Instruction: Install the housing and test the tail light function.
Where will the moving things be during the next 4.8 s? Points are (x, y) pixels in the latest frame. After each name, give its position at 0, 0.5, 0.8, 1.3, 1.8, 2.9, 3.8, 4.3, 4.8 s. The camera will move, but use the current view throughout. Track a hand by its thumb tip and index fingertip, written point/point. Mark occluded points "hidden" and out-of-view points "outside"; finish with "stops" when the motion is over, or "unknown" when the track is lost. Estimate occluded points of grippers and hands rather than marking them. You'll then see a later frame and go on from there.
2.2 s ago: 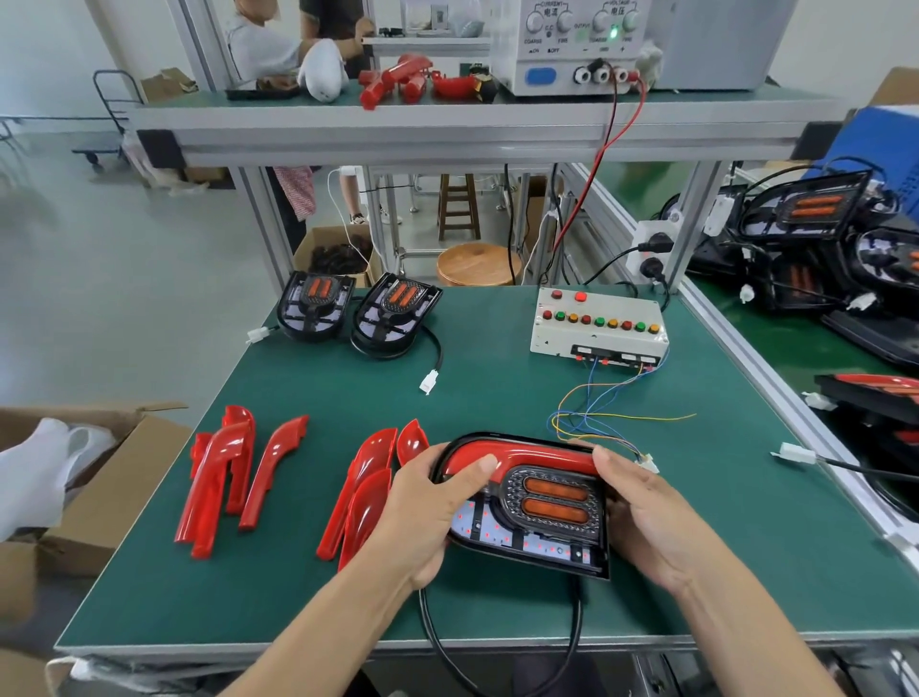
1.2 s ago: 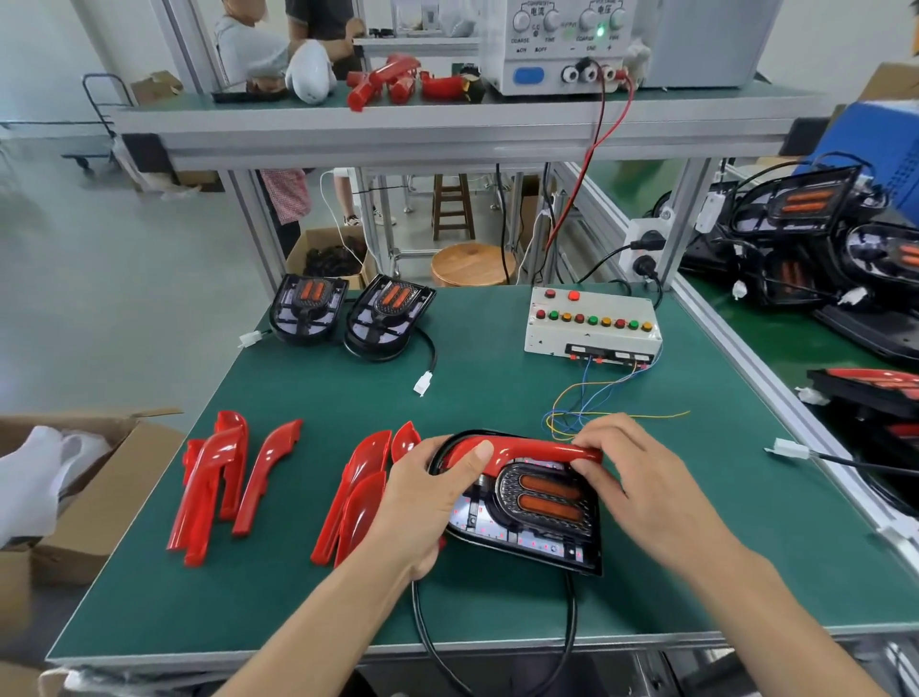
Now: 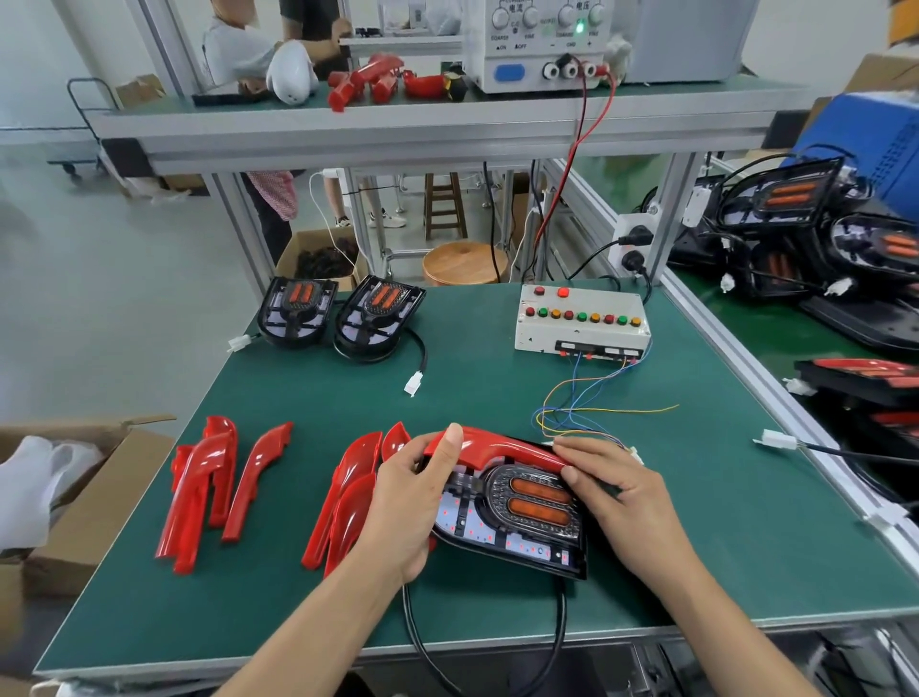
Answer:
black tail light assembly with cable: (511, 510) (515, 509) (515, 509) (515, 512) (516, 511) (497, 496) (514, 487) stops
curved red housing cover: (500, 447) (504, 448) (504, 448) (503, 448) (503, 449) (514, 436) (527, 429) stops
left hand: (463, 428)/(477, 449) (478, 432)/(477, 432) (478, 439)/(478, 437) (463, 425)/(479, 449) (452, 410)/(473, 460) (482, 402)/(493, 403) (506, 432)/(501, 392) (509, 430)/(499, 394) (508, 421)/(500, 399)
right hand: (563, 474)/(550, 451) (576, 475)/(561, 453) (575, 475)/(559, 456) (563, 471)/(561, 461) (571, 465)/(566, 453) (557, 486)/(569, 466) (570, 474)/(555, 442) stops

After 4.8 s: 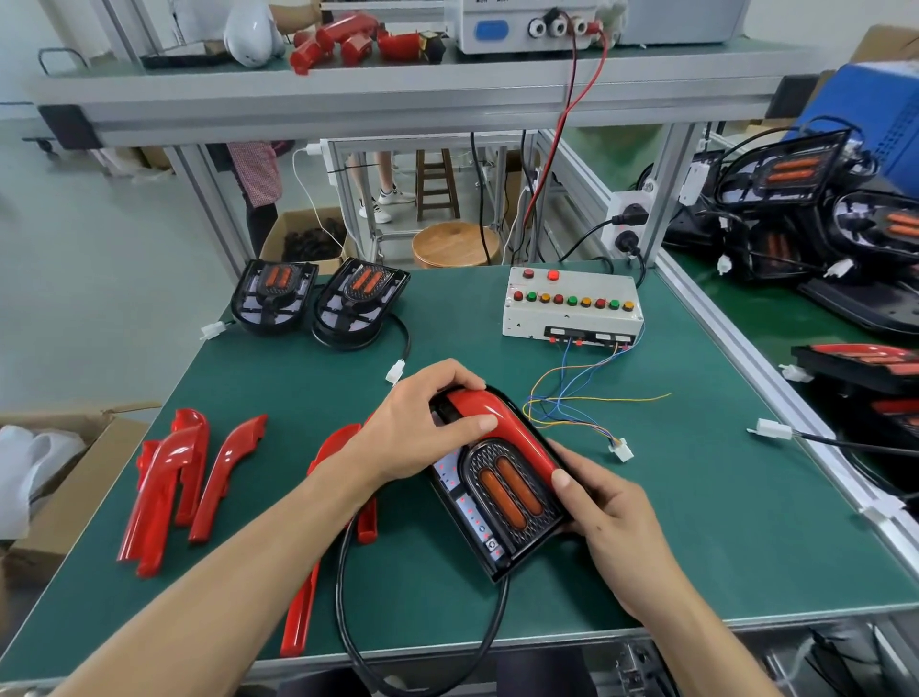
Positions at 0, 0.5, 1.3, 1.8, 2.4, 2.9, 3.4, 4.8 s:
black tail light assembly with cable: (495, 484) (498, 479) (493, 479) (490, 476) (501, 477) (501, 478) (516, 476) (511, 474)
curved red housing cover: (511, 425) (519, 423) (512, 427) (509, 424) (520, 425) (518, 428) (532, 435) (530, 438)
curved red housing cover: (224, 467) (224, 467) (224, 467) (224, 467) (224, 467) (224, 467) (224, 467) (345, 366)
left hand: (490, 415)/(482, 391) (477, 387)/(494, 418) (474, 391)/(484, 403) (467, 380)/(482, 403) (474, 394)/(483, 404) (462, 403)/(481, 413) (335, 382)/(339, 394) (365, 382)/(340, 334)
right hand: (555, 475)/(540, 442) (562, 475)/(546, 444) (554, 476)/(541, 440) (545, 472)/(535, 440) (561, 475)/(545, 445) (571, 489)/(551, 460) (584, 480)/(563, 464) (567, 499)/(611, 463)

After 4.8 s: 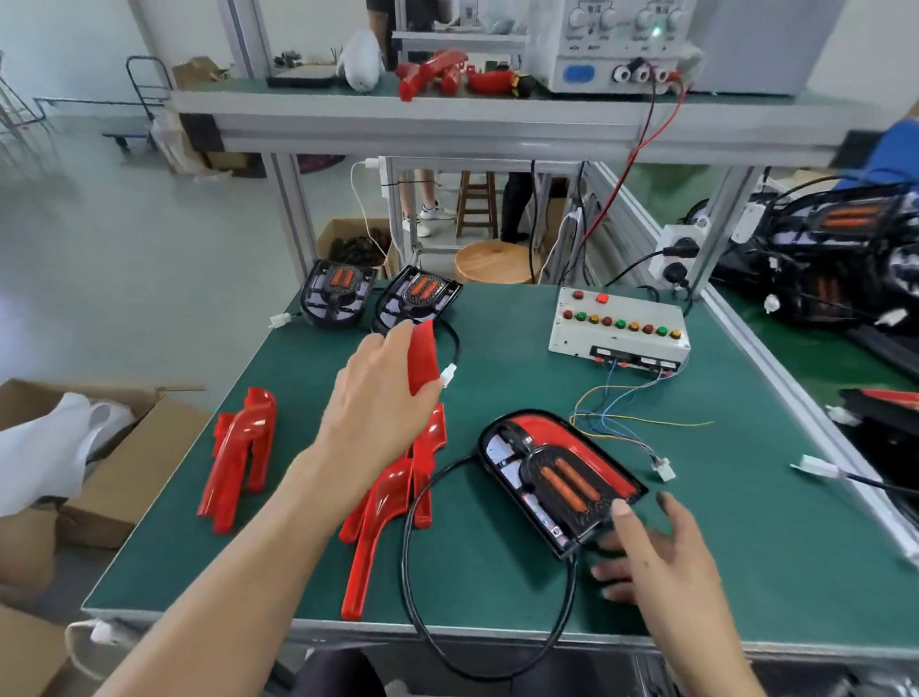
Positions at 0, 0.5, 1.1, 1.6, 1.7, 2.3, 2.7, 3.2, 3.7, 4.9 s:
black tail light assembly with cable: (557, 479) (562, 477) (566, 476) (569, 470) (570, 466) (566, 452) (568, 441) (564, 434) stops
curved red housing cover: (579, 447) (580, 444) (583, 444) (583, 435) (585, 430) (587, 419) (592, 407) (589, 396) stops
curved red housing cover: (422, 359) (520, 476) (527, 486) (536, 486) (525, 451) (520, 436) (526, 441) (517, 437) (515, 444) (515, 445)
left hand: (436, 376)/(416, 331) (510, 432)/(479, 457) (507, 417)/(488, 464) (526, 430)/(495, 441) (534, 432)/(495, 406) (540, 428)/(485, 369) (502, 408)/(489, 363) (485, 374)/(504, 378) (490, 392)/(508, 375) (515, 407)/(522, 404)
right hand: (614, 507)/(656, 479) (593, 493)/(600, 484) (591, 497)/(599, 486) (594, 498)/(597, 485) (596, 498)/(599, 482) (543, 514)/(586, 461) (551, 508)/(603, 444) (547, 509)/(603, 439) (547, 513)/(595, 441) (542, 512)/(605, 442)

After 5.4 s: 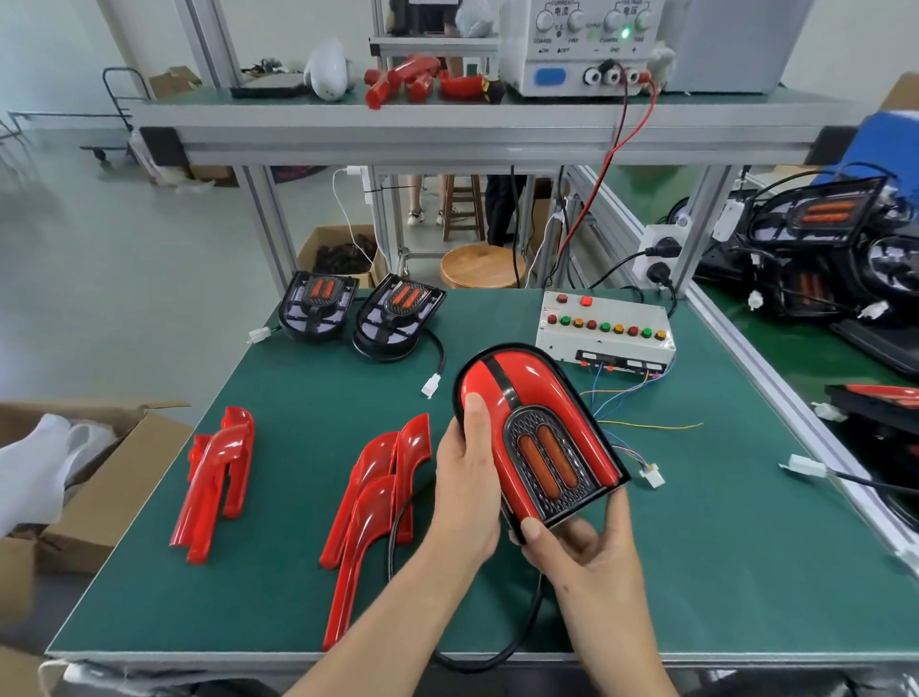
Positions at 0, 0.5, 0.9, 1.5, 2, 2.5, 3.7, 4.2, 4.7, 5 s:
black tail light assembly with cable: (540, 440) (541, 445) (553, 439) (551, 449) (564, 471) (564, 489) (562, 490) (545, 476) (530, 497) (540, 511)
curved red housing cover: (566, 402) (566, 409) (580, 405) (578, 413) (602, 460) (601, 472) (604, 492) (582, 501) (553, 536) (564, 550)
curved red housing cover: (500, 450) (501, 454) (506, 438) (507, 445) (524, 460) (527, 477) (527, 461) (522, 432) (525, 446) (535, 459)
left hand: (480, 394)/(497, 404) (489, 397)/(507, 407) (539, 447)/(535, 436) (539, 466)/(532, 446) (549, 475)/(540, 445) (550, 497)/(544, 458) (540, 459)/(553, 449) (475, 435)/(501, 454) (449, 440)/(483, 447) (467, 446)/(494, 448)
right hand: (519, 524)/(595, 452) (518, 523)/(540, 481) (530, 522)/(554, 467) (537, 527)/(544, 502) (524, 364)/(526, 368) (526, 412)/(526, 411) (559, 389)/(568, 400) (587, 395)/(590, 431) (592, 441)/(585, 467) (583, 441)/(569, 461)

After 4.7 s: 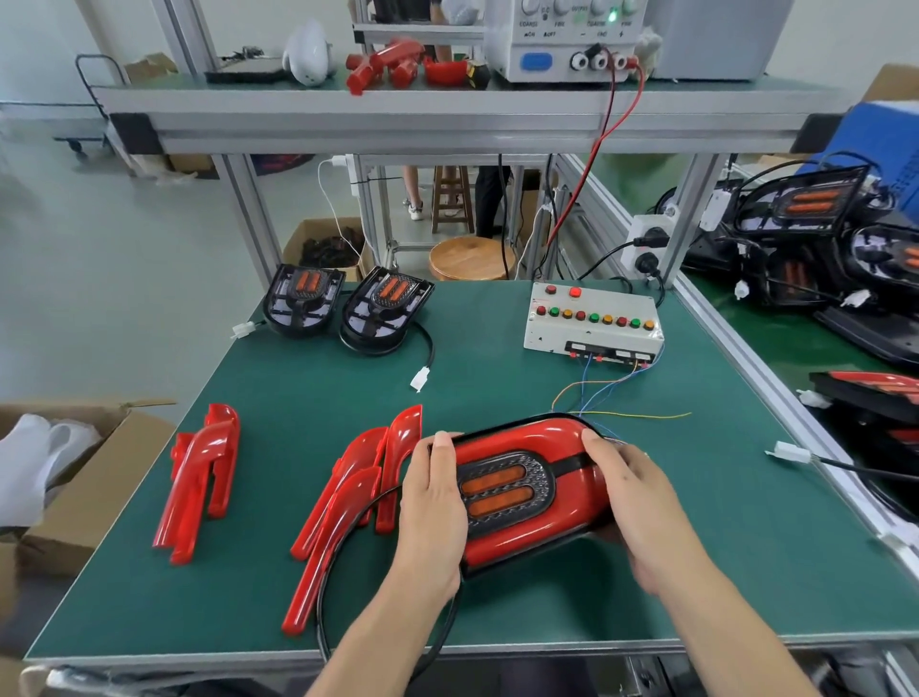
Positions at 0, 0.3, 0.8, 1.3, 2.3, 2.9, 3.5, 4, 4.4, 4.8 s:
black tail light assembly with cable: (520, 489) (530, 503) (529, 505) (529, 507) (532, 516) (527, 514) (529, 505) (528, 497) (523, 488) (528, 488)
curved red housing cover: (543, 527) (554, 541) (553, 544) (551, 547) (554, 550) (551, 547) (552, 537) (550, 531) (544, 524) (550, 521)
curved red housing cover: (514, 438) (524, 451) (524, 457) (524, 459) (526, 469) (520, 469) (516, 461) (516, 458) (521, 444) (526, 444)
left hand: (438, 433)/(472, 440) (456, 440)/(483, 440) (460, 439)/(482, 443) (461, 439)/(481, 443) (467, 453)/(488, 450) (463, 455)/(484, 456) (466, 448)/(485, 444) (487, 440)/(488, 444) (468, 427)/(471, 436) (474, 425)/(476, 436)
right hand: (582, 431)/(575, 458) (573, 432)/(559, 452) (574, 440)/(558, 447) (574, 447)/(557, 451) (557, 452)/(556, 453) (544, 459)/(544, 447) (532, 444)/(541, 437) (525, 444)/(542, 435) (607, 431)/(578, 413) (594, 439)/(563, 440)

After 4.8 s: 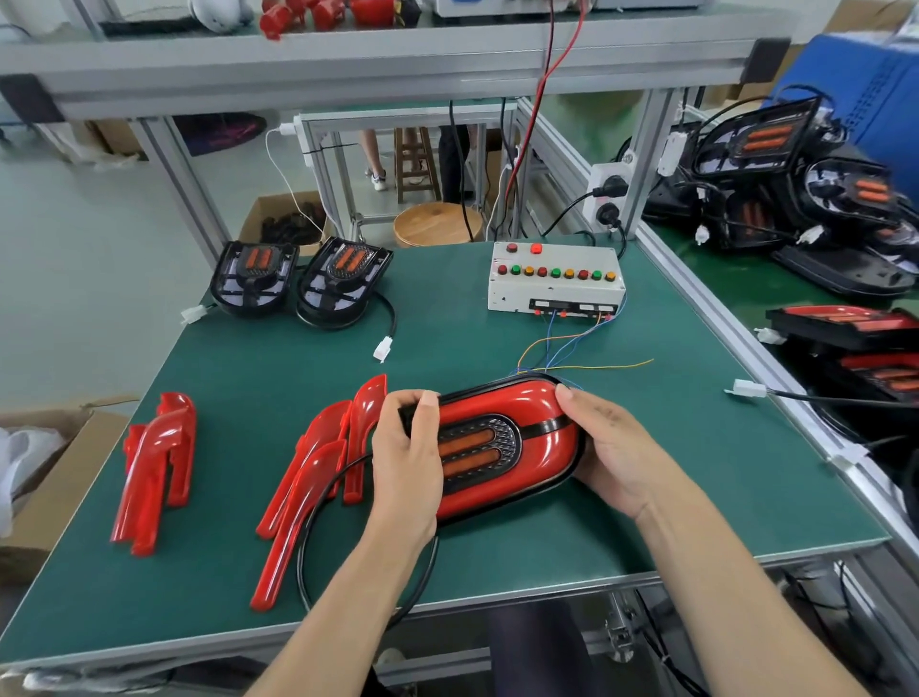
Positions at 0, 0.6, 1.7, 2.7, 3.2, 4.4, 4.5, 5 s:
black tail light assembly with cable: (492, 446) (494, 450) (483, 437) (483, 435) (481, 440) stops
curved red housing cover: (488, 402) (488, 406) (483, 395) (472, 392) (468, 392) (459, 390) stops
left hand: (433, 388)/(438, 400) (425, 391)/(443, 396) (535, 379)/(503, 393) (500, 357)/(494, 395) (466, 352)/(485, 392) (451, 335)/(475, 378) (454, 337)/(477, 380) (480, 358)/(486, 393)
right hand: (554, 391)/(527, 395) (552, 397)/(526, 401) (537, 368)/(518, 374) (516, 397)/(529, 353) (501, 396)/(523, 345) (494, 388)/(505, 344) stops

